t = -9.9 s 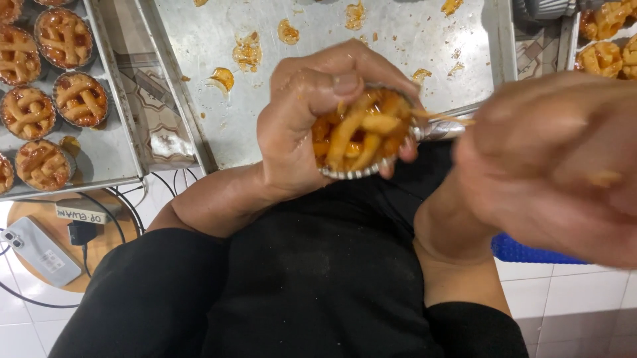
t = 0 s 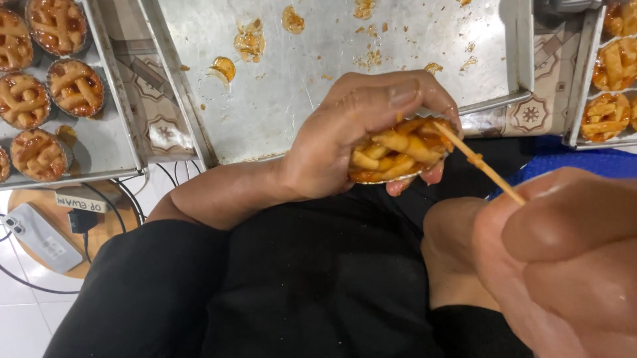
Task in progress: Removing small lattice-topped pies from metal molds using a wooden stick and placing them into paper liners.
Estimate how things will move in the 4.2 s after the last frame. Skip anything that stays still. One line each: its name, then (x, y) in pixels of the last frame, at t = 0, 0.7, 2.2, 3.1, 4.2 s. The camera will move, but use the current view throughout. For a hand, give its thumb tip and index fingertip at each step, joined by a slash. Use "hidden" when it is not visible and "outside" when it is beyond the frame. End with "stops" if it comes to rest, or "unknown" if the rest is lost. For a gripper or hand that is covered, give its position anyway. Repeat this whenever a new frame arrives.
small lattice-topped pie: (400, 149) (397, 143) (404, 158) (383, 157) (387, 161)
fluted metal pie mold: (400, 153) (397, 146) (403, 153) (381, 160) (384, 163)
thin wooden stick: (482, 164) (485, 167) (455, 137) (597, 157) (459, 135)
left hand: (417, 99)/(452, 135) (409, 82)/(447, 127) (433, 101)/(451, 143) (421, 101)/(447, 150) (417, 126)/(445, 155)
right hand: (536, 228)/(589, 237) (525, 238)/(544, 193) (605, 262)/(598, 250) outside/(634, 232) outside/(601, 269)

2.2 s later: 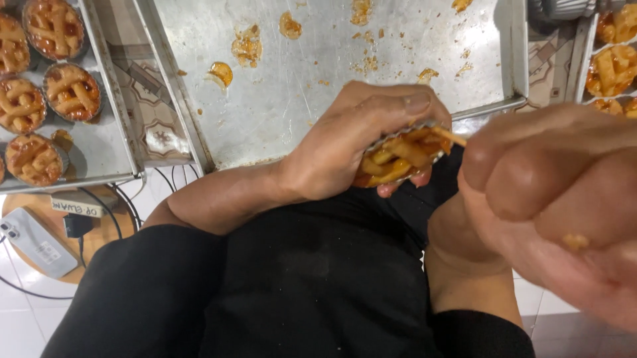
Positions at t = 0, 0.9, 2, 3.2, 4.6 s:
small lattice-topped pie: (401, 158) (380, 156) (384, 161) (397, 130) (387, 151)
fluted metal pie mold: (400, 153) (378, 160) (381, 163) (395, 135) (386, 154)
thin wooden stick: (452, 137) (593, 158) (455, 135) (461, 117) (516, 149)
left hand: (429, 101)/(448, 143) (418, 101)/(444, 150) (413, 126)/(441, 156) (394, 68)/(429, 95) (415, 113)/(445, 128)
right hand: (599, 262)/(593, 251) outside/(629, 233) outside/(597, 270) outside/(621, 271) (617, 229)/(632, 224)

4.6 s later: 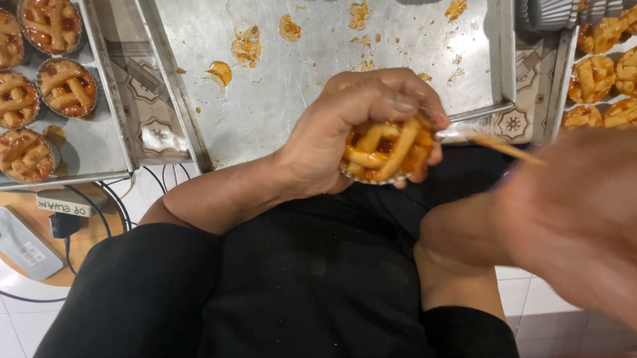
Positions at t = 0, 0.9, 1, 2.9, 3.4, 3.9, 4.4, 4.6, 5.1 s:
small lattice-topped pie: (387, 148) (386, 138) (385, 135) (390, 138) (398, 149) (394, 146) stops
fluted metal pie mold: (386, 151) (385, 139) (384, 137) (389, 141) (398, 144) (394, 139) stops
thin wooden stick: (506, 149) (459, 133) (447, 122) hidden (455, 133) (442, 124) (442, 128) stops
left hand: (415, 112)/(442, 127) (395, 92)/(436, 120) (393, 92)/(427, 115) (404, 94)/(437, 123) (413, 102)/(439, 135) (401, 98)/(440, 126) (401, 107)/(440, 127) (401, 109)/(443, 126) (404, 116)/(440, 132)
right hand: (599, 222)/(612, 218) (597, 181)/(586, 172) outside/(558, 227) unknown

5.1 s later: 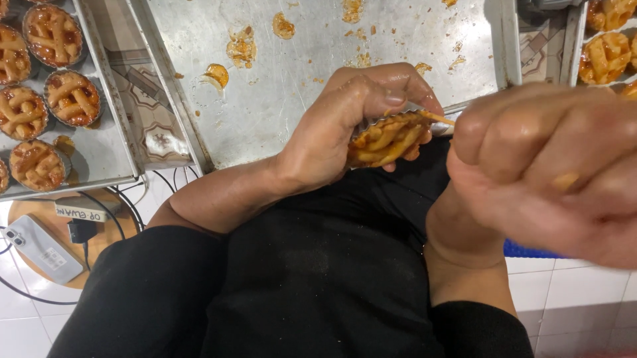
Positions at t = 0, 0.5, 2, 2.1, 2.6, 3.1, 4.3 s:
small lattice-topped pie: (388, 140) (387, 134) (421, 94) (425, 95) (375, 98) (446, 74) (424, 91)
fluted metal pie mold: (385, 131) (385, 125) (426, 86) (433, 86) (378, 25) (339, 29) (371, 111)
thin wooden stick: (438, 118) (432, 113) (426, 3) stops
left hand: (396, 104)/(437, 119) (393, 87)/(434, 112) (438, 93)/(447, 40) (445, 103)/(455, 49) (380, 19)/outside outside (384, 71)/(433, 72)
right hand: (616, 202)/(585, 190) (622, 182)/(589, 188) (421, 84)/(397, 27) (429, 84)/(400, 21) (412, 104)/(372, 38) (465, 87)/(447, 30) (446, 159)/(504, 46)

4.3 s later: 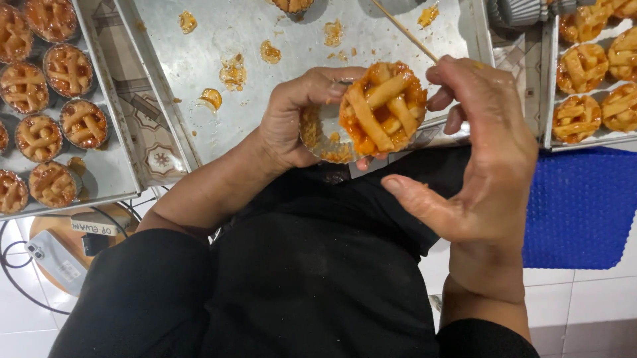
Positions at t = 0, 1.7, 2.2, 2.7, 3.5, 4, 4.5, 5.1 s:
fluted metal pie mold: (333, 127) (233, 68) (265, 67) (267, 81) stops
thin wooden stick: (406, 33) (406, 33) (406, 33) (381, 14) outside (375, 72) (396, 77) (373, 78)
lattice pie in metal mold: (293, 4) (293, 4) (293, 4) (293, 4) outside hidden hidden (262, 75)
left hand: (344, 91)/(393, 89) (234, 49)/(237, 40) (259, 45)/(258, 33) (285, 15)/outside (291, 4)/outside unknown

